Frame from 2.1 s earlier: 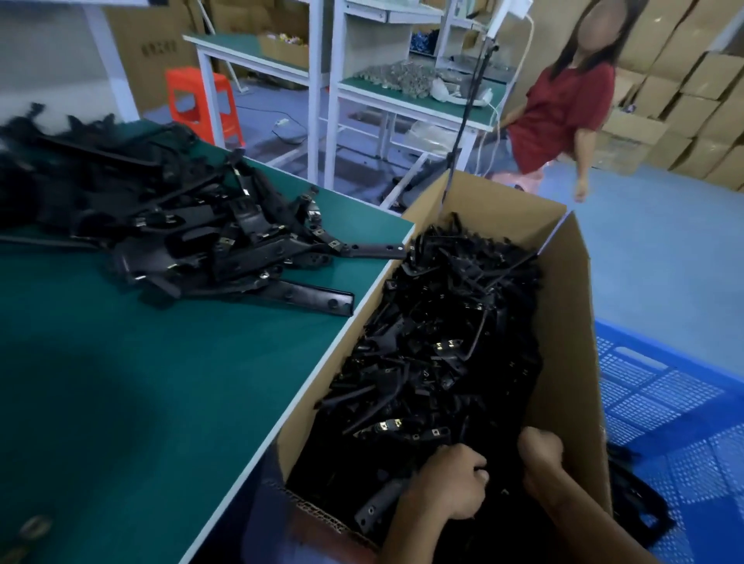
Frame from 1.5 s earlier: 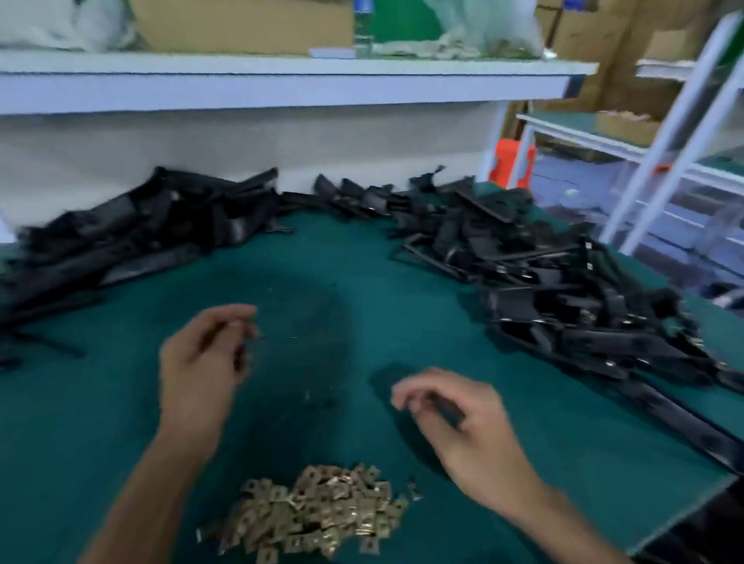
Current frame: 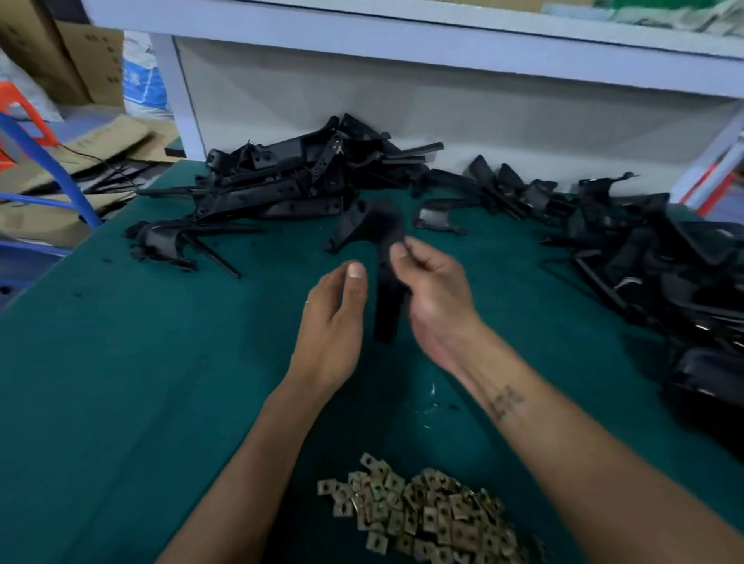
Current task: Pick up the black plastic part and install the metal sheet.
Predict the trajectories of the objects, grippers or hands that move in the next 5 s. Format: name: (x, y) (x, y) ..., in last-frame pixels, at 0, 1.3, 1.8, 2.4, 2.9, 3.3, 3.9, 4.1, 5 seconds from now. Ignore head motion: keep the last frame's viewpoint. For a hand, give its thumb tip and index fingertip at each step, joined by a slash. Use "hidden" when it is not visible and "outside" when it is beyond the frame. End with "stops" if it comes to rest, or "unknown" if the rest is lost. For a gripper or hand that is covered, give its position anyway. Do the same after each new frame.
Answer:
black L-shaped plastic part: (385, 250) (405, 332) (397, 321) (395, 313) (392, 313) (392, 309) (392, 310) (390, 309) (401, 310)
small brass metal clip: hidden (547, 549) (529, 484) (430, 310) (428, 315) (431, 314) (426, 316) (425, 317) (429, 332)
left hand: (358, 262)/(374, 274) (438, 343)/(397, 356) (424, 328)/(384, 345) (409, 316)/(383, 329) (404, 312)/(377, 328) (408, 311)/(378, 328) (406, 310)/(378, 324) (404, 310)/(379, 323) (403, 305)/(378, 335)
right hand: (389, 250)/(377, 240) (528, 448)/(525, 433) (520, 492)/(531, 481) (430, 314)/(434, 297) (425, 318)/(435, 312) (432, 314)/(441, 310) (424, 318)/(434, 314) (423, 319)/(433, 316) (474, 408)/(467, 387)

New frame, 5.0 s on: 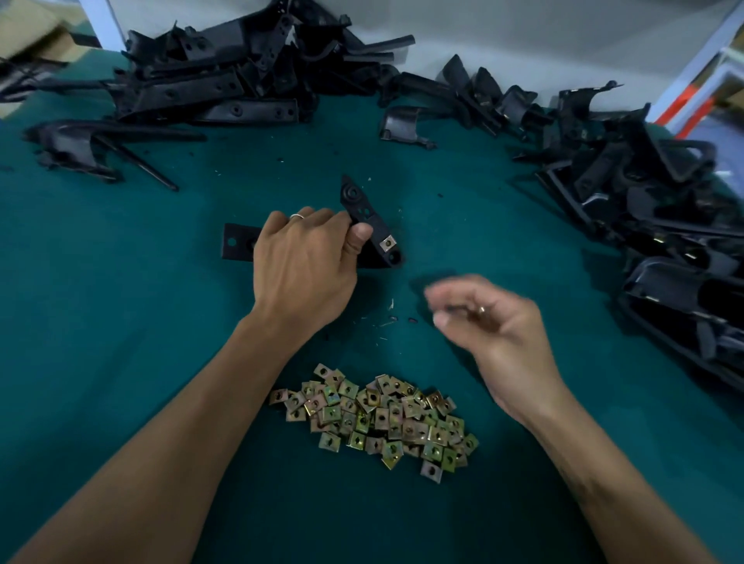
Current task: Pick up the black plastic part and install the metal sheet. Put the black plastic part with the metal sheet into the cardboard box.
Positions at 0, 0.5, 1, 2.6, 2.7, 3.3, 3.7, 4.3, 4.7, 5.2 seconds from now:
black L-shaped plastic part: (358, 221) (359, 222) (361, 224) (344, 197) (404, 208) outside outside hidden hidden hidden
small brass metal clip: (388, 243) (388, 248) (389, 250) (368, 170) (419, 160) outside hidden hidden hidden hidden
small brass metal clip: hidden (422, 395) (450, 243) (318, 155) (364, 151) outside hidden hidden hidden hidden
left hand: (360, 215)/(334, 248) (357, 218)/(336, 252) (356, 221)/(342, 248) (324, 162)/(330, 223) (375, 162)/(377, 241) unknown
right hand: (433, 320)/(426, 299) (435, 399)/(426, 390) (447, 255)/(440, 233) (384, 248)/(388, 221) (401, 266)/(405, 246) outside outside outside (394, 209)/(373, 192) (379, 134)/(400, 117)

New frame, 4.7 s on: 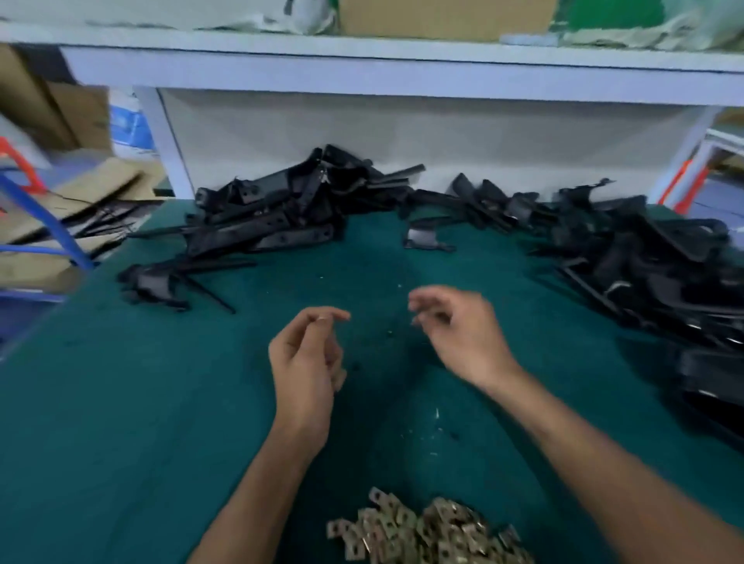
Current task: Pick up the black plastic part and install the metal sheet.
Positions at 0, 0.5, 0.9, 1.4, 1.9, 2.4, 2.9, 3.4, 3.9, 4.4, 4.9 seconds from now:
black L-shaped plastic part: (425, 236) (425, 236) (425, 231) (396, 257) (408, 328) (372, 362) (358, 391) stops
small brass metal clip: hidden hidden hidden hidden hidden (507, 535) (506, 536) (463, 361) (430, 341) (428, 353) (427, 362)
left hand: (328, 315)/(349, 327) (358, 319)/(371, 335) (371, 324)/(380, 345) (330, 311)/(309, 285) (413, 332)/(375, 283) (395, 319)/(384, 343) (386, 344)/(394, 338) (403, 348)/(390, 344) (399, 351)/(391, 349) (406, 362)/(396, 348) (404, 362)/(395, 347)
right hand: (427, 316)/(406, 303) (403, 243)/(420, 227) (393, 246)/(433, 237) (365, 238)/(377, 243) (400, 279)/(381, 324) (518, 429)/(506, 438) (513, 533)/(507, 532) (460, 372)/(452, 362) (435, 342)/(431, 341) (430, 364)/(431, 343) (431, 365)/(435, 352)

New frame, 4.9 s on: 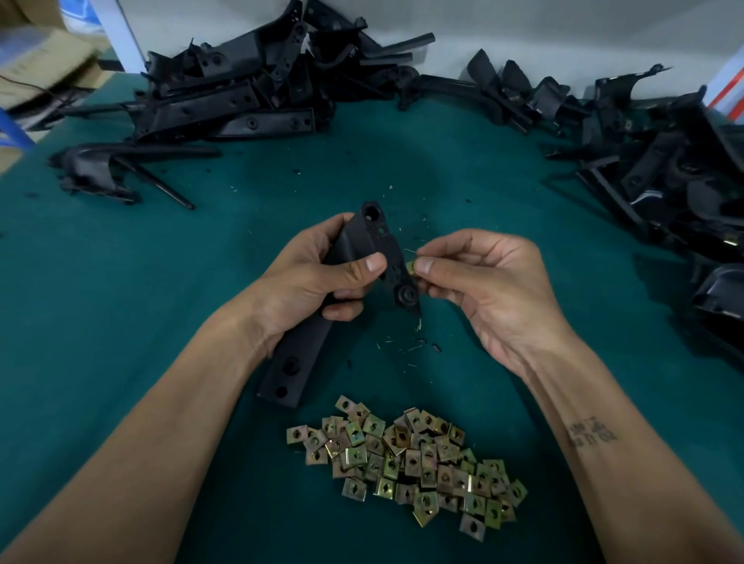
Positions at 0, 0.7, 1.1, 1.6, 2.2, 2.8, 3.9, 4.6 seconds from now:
small brass metal clip: (412, 267) (389, 260) (392, 249) (404, 271) (404, 277) (410, 286) (409, 286) (403, 281)
small brass metal clip: hidden hidden hidden (452, 429) (455, 214) (407, 235) (403, 238) (384, 237)
left hand: (383, 265)/(375, 249) (371, 251)/(363, 243) (374, 244)/(364, 240) (389, 265)/(383, 249) (379, 251)/(377, 252) (387, 256)/(386, 256) (384, 256)/(387, 251) (376, 255)/(386, 254)
right hand: (416, 271)/(422, 255) (437, 232)/(397, 258) (468, 261)/(430, 250) (454, 432)/(447, 423) (451, 230)/(446, 213) (414, 241)/(417, 232) (415, 254)/(415, 248) (411, 264)/(394, 249)

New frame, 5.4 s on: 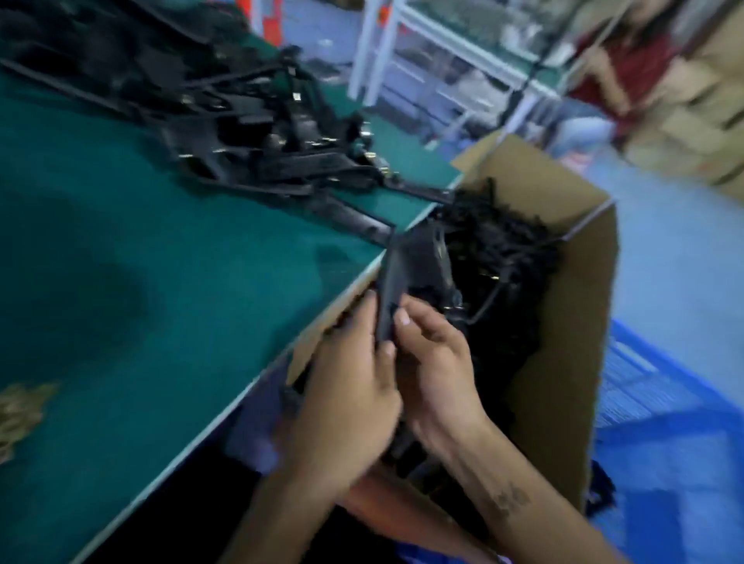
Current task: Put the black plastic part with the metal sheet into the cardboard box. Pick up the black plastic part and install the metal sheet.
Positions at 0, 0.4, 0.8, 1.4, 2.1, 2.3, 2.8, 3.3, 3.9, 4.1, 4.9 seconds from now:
black L-shaped plastic part: (405, 279) (496, 401) (499, 440) hidden hidden hidden hidden hidden hidden hidden hidden
left hand: (388, 338)/(390, 285) (485, 450)/(481, 424) (494, 477)/(484, 435) (51, 192)/(82, 203) outside outside outside outside outside outside outside
right hand: (389, 321)/(379, 307) (482, 414)/(482, 410) (502, 420)/(491, 422) (68, 236)/(14, 242) outside outside outside outside outside outside outside

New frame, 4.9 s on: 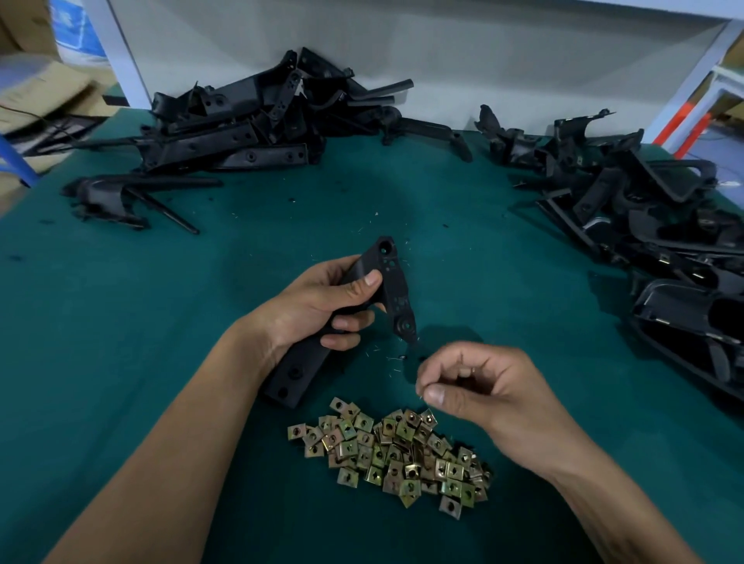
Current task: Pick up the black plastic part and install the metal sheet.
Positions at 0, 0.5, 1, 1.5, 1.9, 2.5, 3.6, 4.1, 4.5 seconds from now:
black L-shaped plastic part: (337, 312) (334, 306) (334, 289) (332, 292) (332, 291) (329, 293) (328, 293) (336, 292) (338, 290)
small brass metal clip: (423, 394) (416, 260) (402, 264) (398, 264) (398, 265) (397, 268) (382, 270) (393, 276) (394, 276)
small brass metal clip: hidden hidden hidden hidden hidden (428, 416) (428, 416) (428, 416) (439, 406)
left hand: (382, 281)/(376, 290) (381, 279)/(378, 280) (371, 270)/(363, 264) (374, 267)/(365, 258) (376, 267)/(365, 256) (370, 266)/(363, 258) (367, 262)/(357, 260) (361, 245)/(363, 261) (356, 242)/(367, 264)
right hand: (422, 393)/(426, 390) (417, 272)/(414, 256) (404, 271)/(403, 259) (399, 270)/(408, 266) (400, 271)/(413, 267) (416, 253)/(403, 270) (412, 283)/(388, 279) (457, 395)/(446, 374) (441, 403)/(442, 405)

